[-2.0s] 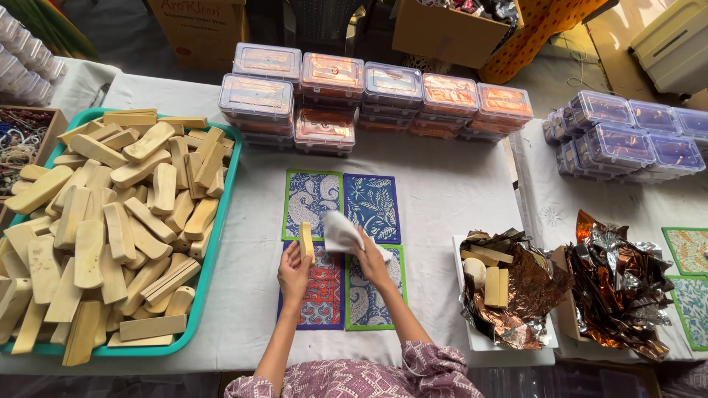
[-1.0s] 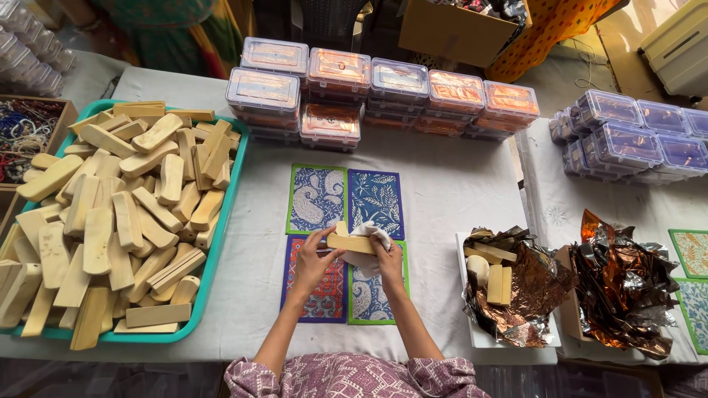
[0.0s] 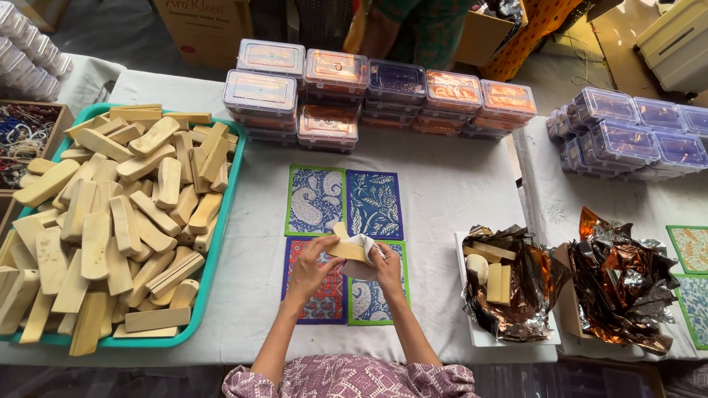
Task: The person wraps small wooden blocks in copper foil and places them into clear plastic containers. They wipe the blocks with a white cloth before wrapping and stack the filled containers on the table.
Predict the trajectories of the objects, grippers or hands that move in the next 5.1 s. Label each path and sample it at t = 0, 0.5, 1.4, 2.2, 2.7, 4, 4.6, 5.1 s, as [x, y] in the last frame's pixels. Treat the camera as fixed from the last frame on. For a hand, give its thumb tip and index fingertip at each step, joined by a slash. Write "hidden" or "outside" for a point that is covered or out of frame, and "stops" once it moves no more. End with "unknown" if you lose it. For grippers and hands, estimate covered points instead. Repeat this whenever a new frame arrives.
white cloth: [363, 254] [374, 234] [517, 248] [503, 278] stops
small wooden block: [347, 251] [373, 256] [308, 262] [283, 259] [339, 243] [341, 235] [323, 237] [343, 245]
small wooden block: [341, 231] [341, 231] [341, 231] [351, 234] [351, 234] [357, 238] [369, 239] [353, 243]
left hand: [345, 262]/[334, 234] [371, 285]/[365, 262] [297, 269]/[300, 257] [280, 262]/[289, 260] [343, 252]/[343, 249] [339, 248]/[329, 235] [320, 247]/[318, 234] [345, 256]/[340, 241]
right hand: [371, 246]/[365, 243] [388, 244]/[383, 233] [491, 253]/[516, 253] [349, 246]/[352, 227] [349, 242]/[354, 224] [366, 246]/[357, 237] [379, 245]/[370, 235] [365, 249]/[353, 243]

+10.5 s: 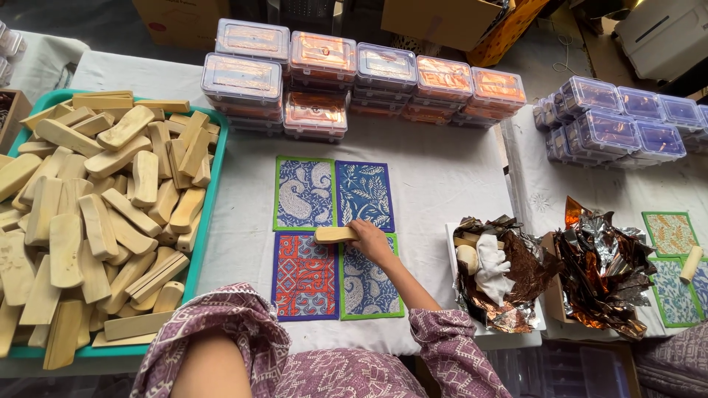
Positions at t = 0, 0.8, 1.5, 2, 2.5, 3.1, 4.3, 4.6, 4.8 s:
copper foil sheet: [529, 273] [529, 273] [529, 273] [527, 261] [530, 260] [538, 257] [575, 255] [583, 234] [460, 229]
right hand: [349, 244]/[348, 229] [351, 239]/[349, 228] [389, 243]/[400, 219] [523, 270]/[533, 265] [548, 262]/[556, 262] [568, 267]/[588, 284] [593, 281]/[596, 290] [560, 253]/[562, 254] [429, 253]/[437, 252]

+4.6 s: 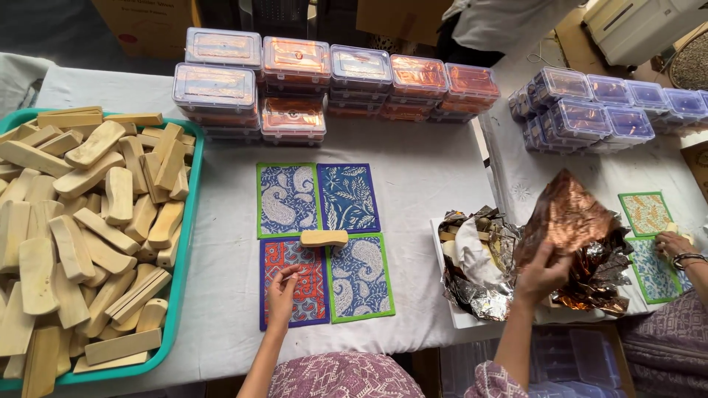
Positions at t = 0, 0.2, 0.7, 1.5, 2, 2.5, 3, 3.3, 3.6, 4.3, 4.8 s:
small wooden block: [324, 238] [324, 238] [324, 238] [340, 236] [379, 228] [334, 257] [318, 266] stops
small wooden block: [324, 235] [324, 235] [332, 234] [343, 232] [388, 226] [336, 251] [317, 258] stops
copper foil sheet: [566, 221] [447, 225] [325, 260] [302, 261] [307, 246] [311, 232] stops
left hand: [296, 273]/[299, 265] [324, 270]/[329, 260] [301, 252]/[305, 251] [274, 242]/[258, 232] [325, 266]/[323, 245] [320, 266]/[326, 243] [307, 275]/[306, 254] [306, 276]/[303, 254] [306, 275]/[302, 254] [311, 276]/[303, 251] [313, 283]/[309, 279]
right hand: [546, 241]/[549, 242] [419, 251]/[426, 249] [342, 268]/[348, 245] [348, 247]/[347, 229] [381, 242]/[388, 226] [337, 267]/[335, 246] [332, 276]/[332, 251] stops

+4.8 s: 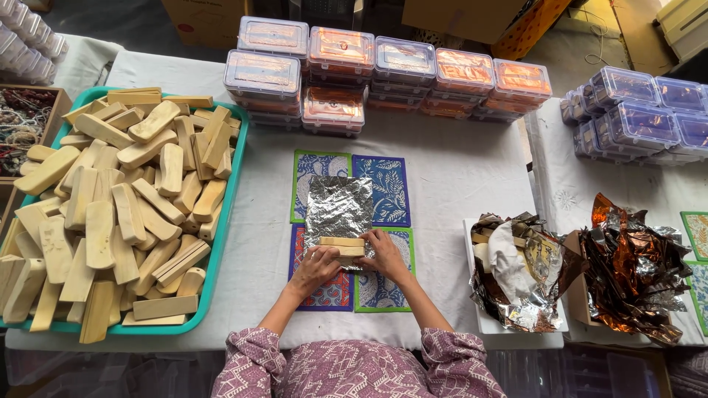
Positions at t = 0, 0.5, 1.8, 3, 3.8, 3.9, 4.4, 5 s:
left hand: [338, 269]/[335, 265] [338, 270]/[337, 246] [330, 235]/[328, 233] [332, 252]/[336, 227] [318, 213]/[299, 196] [313, 213]/[295, 196] [326, 220]/[311, 208] [331, 229]/[323, 224]
right hand: [355, 262]/[361, 236] [356, 265]/[351, 239] [358, 232]/[356, 229] [351, 249]/[346, 223] [351, 248]/[348, 222] [352, 248]/[348, 221] [353, 247]/[350, 220] [355, 226]/[377, 192]

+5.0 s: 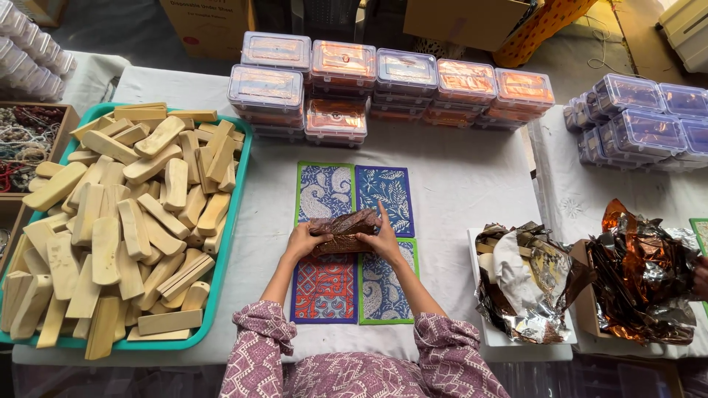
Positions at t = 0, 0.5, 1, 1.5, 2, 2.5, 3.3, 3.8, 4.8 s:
left hand: [332, 238]/[324, 233] [299, 234]/[297, 230] [339, 255]/[341, 230] [328, 243]/[336, 239] [332, 243]/[333, 237] [340, 250]/[340, 233] [341, 246]/[341, 234] [339, 247]/[339, 234] [332, 249]/[336, 230]
right hand: [356, 235]/[377, 200] [358, 235]/[355, 229] [360, 241]/[353, 232] [358, 254]/[352, 238] [360, 239]/[355, 232] [357, 236]/[357, 230] [370, 225]/[377, 214] [357, 242]/[354, 234] [360, 234]/[368, 224]

